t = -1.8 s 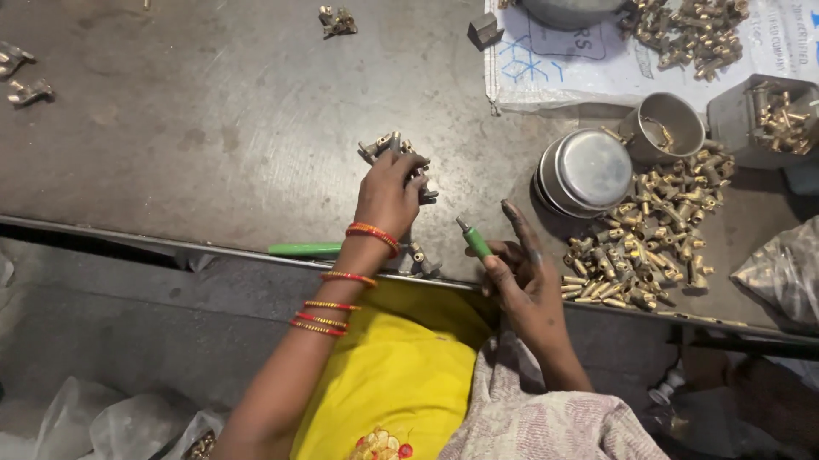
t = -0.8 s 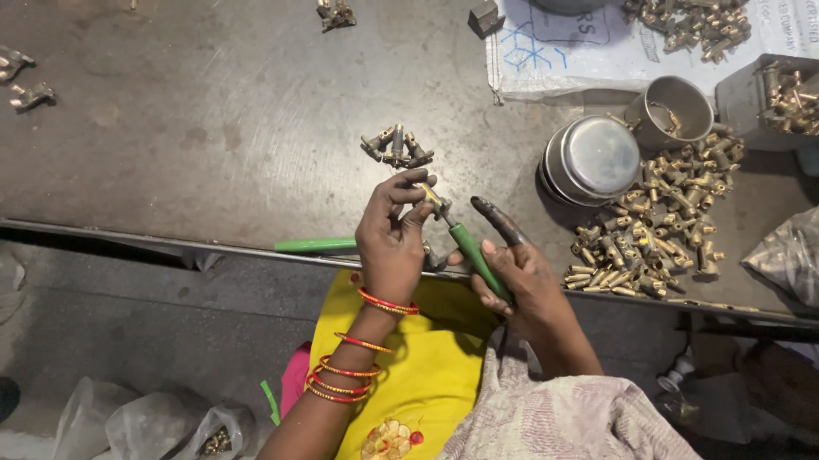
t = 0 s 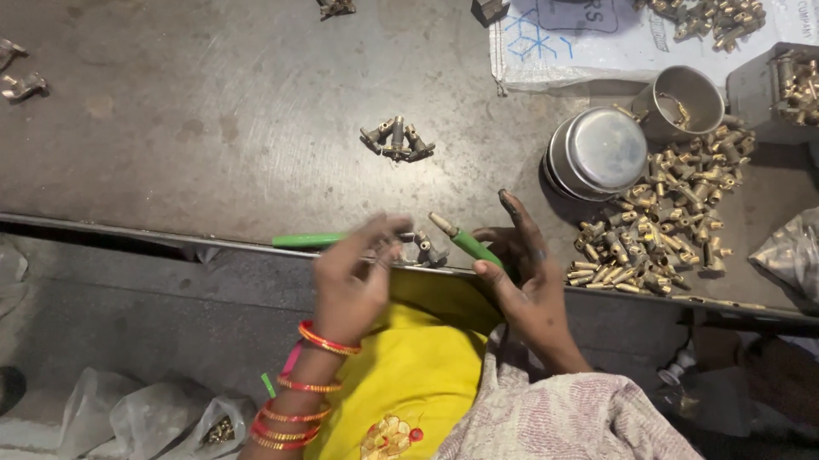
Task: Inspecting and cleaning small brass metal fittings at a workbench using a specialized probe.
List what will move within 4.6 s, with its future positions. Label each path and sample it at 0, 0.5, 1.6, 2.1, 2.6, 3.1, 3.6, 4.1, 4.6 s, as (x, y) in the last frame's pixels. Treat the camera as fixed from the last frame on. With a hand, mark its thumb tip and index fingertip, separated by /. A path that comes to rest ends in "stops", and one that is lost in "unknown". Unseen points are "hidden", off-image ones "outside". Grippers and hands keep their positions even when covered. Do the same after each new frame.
green-handled probe: (473, 248) (449, 268) (441, 310) (437, 309) (444, 318) (433, 262) (423, 268) (432, 250) (443, 251)
brass valve fitting: hidden hidden hidden hidden hidden hidden (370, 217) (403, 217) (409, 210)
left hand: (398, 247)/(403, 220) (438, 240)/(445, 219) (443, 254)/(452, 259) (443, 252)/(463, 255) (454, 263)/(463, 267) (429, 228)/(420, 225) (338, 183)/(368, 177) (377, 195)/(398, 188) (394, 203)/(409, 177)
right hand: (476, 263)/(508, 195) (467, 280)/(464, 220) (462, 279)/(461, 222) (469, 249)/(467, 176) (433, 240)/(431, 178) (451, 270)/(456, 210) (440, 286)/(456, 212) (447, 267)/(470, 198) (458, 265)/(465, 206)

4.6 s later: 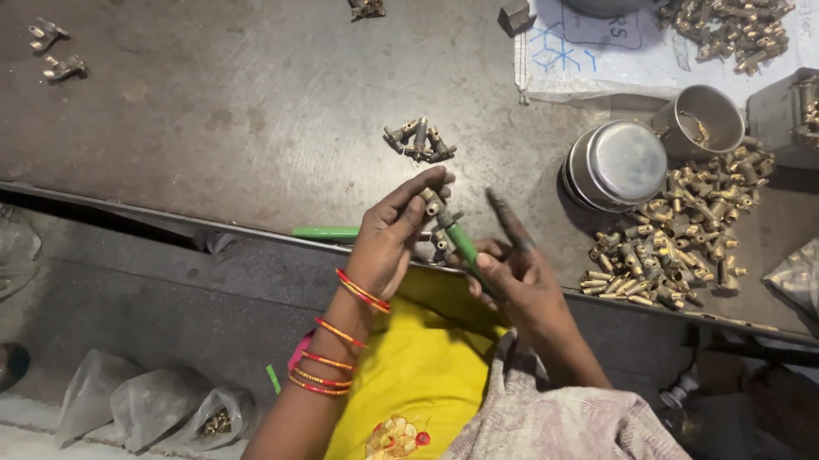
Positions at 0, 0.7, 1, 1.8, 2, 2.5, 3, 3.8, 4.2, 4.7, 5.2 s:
green-handled probe: (466, 250) (477, 265) (468, 249) (600, 210) (581, 221) (501, 233) (476, 229) (473, 245) (479, 250) (449, 277) (468, 312)
brass valve fitting: (435, 207) (370, 169) (406, 192) (573, 117) (625, 67) hidden hidden hidden hidden hidden hidden
brass valve fitting: (421, 137) (421, 137) (421, 137) (421, 137) (422, 128) (430, 157) (440, 185) (441, 221) (429, 239) hidden hidden
left hand: (422, 198)/(438, 174) (365, 170)/(360, 137) (399, 192)/(402, 163) (415, 179)/(421, 145) (414, 154)/(434, 133) (419, 161)/(420, 148) (442, 208)/(439, 195) (439, 218)/(440, 186) (421, 251)/(431, 225) (446, 232)/(459, 226) (475, 258)/(483, 260)
right hand: (481, 264)/(489, 207) (501, 262)/(490, 212) (485, 263)/(502, 194) (589, 220)/(607, 170) (603, 215)/(615, 172) (512, 250)/(532, 196) (482, 246)/(503, 182) (476, 265)/(496, 199) (485, 268)/(525, 203) (479, 287)/(481, 202) (462, 275)/(499, 178)

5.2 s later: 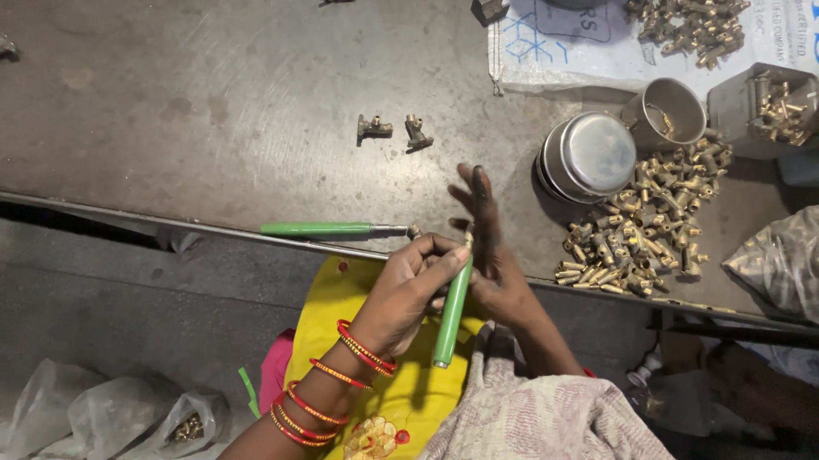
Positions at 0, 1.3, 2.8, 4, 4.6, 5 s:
green-handled probe: (453, 309) (449, 305) (446, 265) (456, 261) (454, 253) (593, 188)
brass valve fitting: hidden hidden (413, 216) (370, 181) (429, 230) (620, 50)
left hand: (459, 254)/(467, 256) (454, 254)/(460, 250) (403, 202)/(413, 182) (363, 183)/(362, 149) (425, 220)/(435, 201) (393, 143)/(396, 111)
right hand: (446, 272)/(480, 172) (458, 237)/(454, 181) (456, 264)/(472, 201) (474, 259)/(479, 198) (468, 266)/(478, 201) (610, 175)/(628, 137)

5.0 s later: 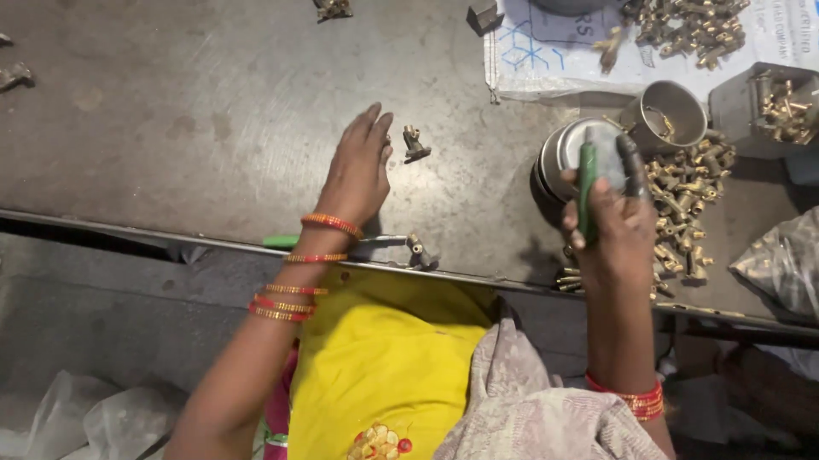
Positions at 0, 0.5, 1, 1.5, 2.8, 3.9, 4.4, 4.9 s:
green-handled probe: (587, 189) (470, 238) (447, 238) (453, 265) (447, 331) (435, 332) (438, 322) (441, 319)
brass valve fitting: (386, 139) (401, 174) (413, 206) (373, 212) hidden hidden hidden hidden
left hand: (385, 148)/(387, 115) (397, 166)/(385, 170) (424, 209)/(406, 200) (384, 217)/(371, 175) (451, 273)/(460, 278) (447, 275)/(452, 279) (441, 268)/(457, 271) (442, 266)/(453, 268)
right hand: (603, 176)/(622, 137) (482, 254)/(499, 203) (457, 253)/(476, 195) (465, 265)/(471, 209) (413, 323)/(454, 199) (417, 268)/(415, 216) (471, 250)/(468, 180) (470, 243)/(470, 179)

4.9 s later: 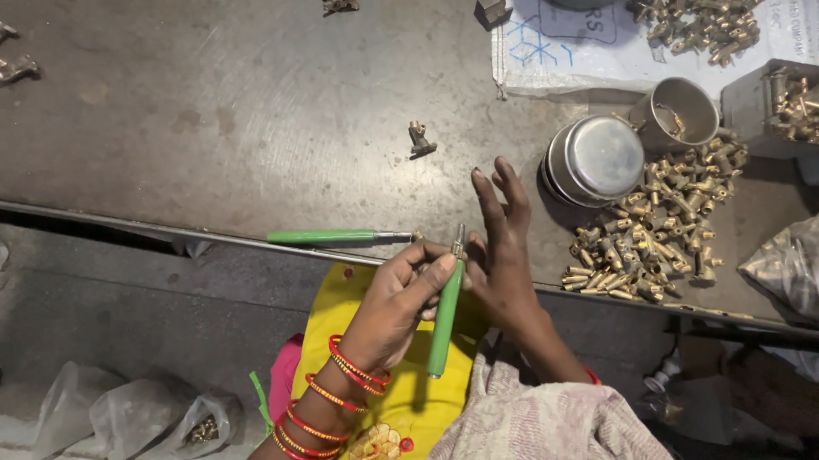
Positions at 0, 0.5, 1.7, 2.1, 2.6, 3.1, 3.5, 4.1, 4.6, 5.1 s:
green-handled probe: (447, 313) (438, 325) (426, 265) (440, 252) (451, 264) (454, 265) (454, 259) (447, 264) (441, 249) (533, 209)
brass valve fitting: hidden hidden (371, 217) (405, 223) (408, 216) (409, 223) (339, 165) (399, 223) (401, 229) (588, 27)
left hand: (447, 261)/(458, 263) (456, 271)/(458, 272) (347, 187)/(376, 180) (379, 198)/(412, 194) (400, 206)/(414, 180) (410, 220)/(418, 186) (342, 170)/(334, 134) (400, 215)/(408, 195) (406, 219)/(413, 201) (417, 142)/(425, 116)
right hand: (476, 239)/(475, 175) (428, 242)/(415, 208) (445, 290)/(465, 218) (450, 270)/(476, 204) (464, 256)/(464, 206) (474, 258)/(448, 258) (472, 256)/(466, 206) (457, 264)/(467, 200) (461, 262)/(452, 208) (547, 215)/(583, 177)

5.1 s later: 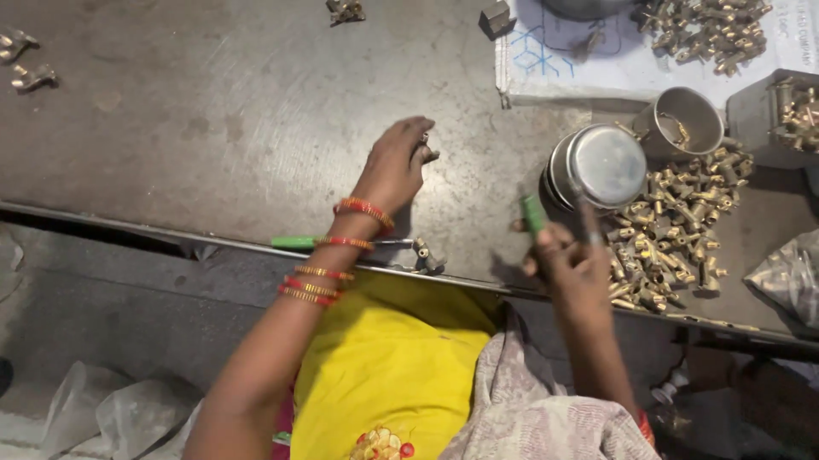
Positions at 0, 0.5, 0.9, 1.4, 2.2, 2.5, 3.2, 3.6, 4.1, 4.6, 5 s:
green-handled probe: (535, 220) (480, 224) (469, 233) (456, 262) (431, 292) (447, 324) (431, 319) (428, 317) (436, 326) (431, 273) (438, 267)
brass valve fitting: (590, 45) (619, 40) stops
brass valve fitting: (426, 151) (447, 182) (444, 205) (394, 214) hidden hidden hidden hidden hidden hidden (368, 227)
left hand: (420, 150)/(429, 124) (440, 176)/(446, 168) (445, 212)/(444, 187) (396, 213)/(390, 178) (431, 248)/(440, 240) (455, 270)/(461, 269) (436, 261)/(446, 265) (437, 258)/(448, 264) (452, 270)/(462, 273) (427, 233)/(424, 234) (357, 188)/(388, 193)
right hand: (549, 227)/(586, 189) (489, 240)/(514, 190) (480, 245)/(494, 196) (472, 264)/(484, 209) (460, 290)/(463, 194) (433, 274)/(468, 177) (449, 287)/(457, 230) (481, 256)/(475, 189) (435, 232)/(425, 197) (451, 281)/(457, 215) (452, 280)/(480, 205)

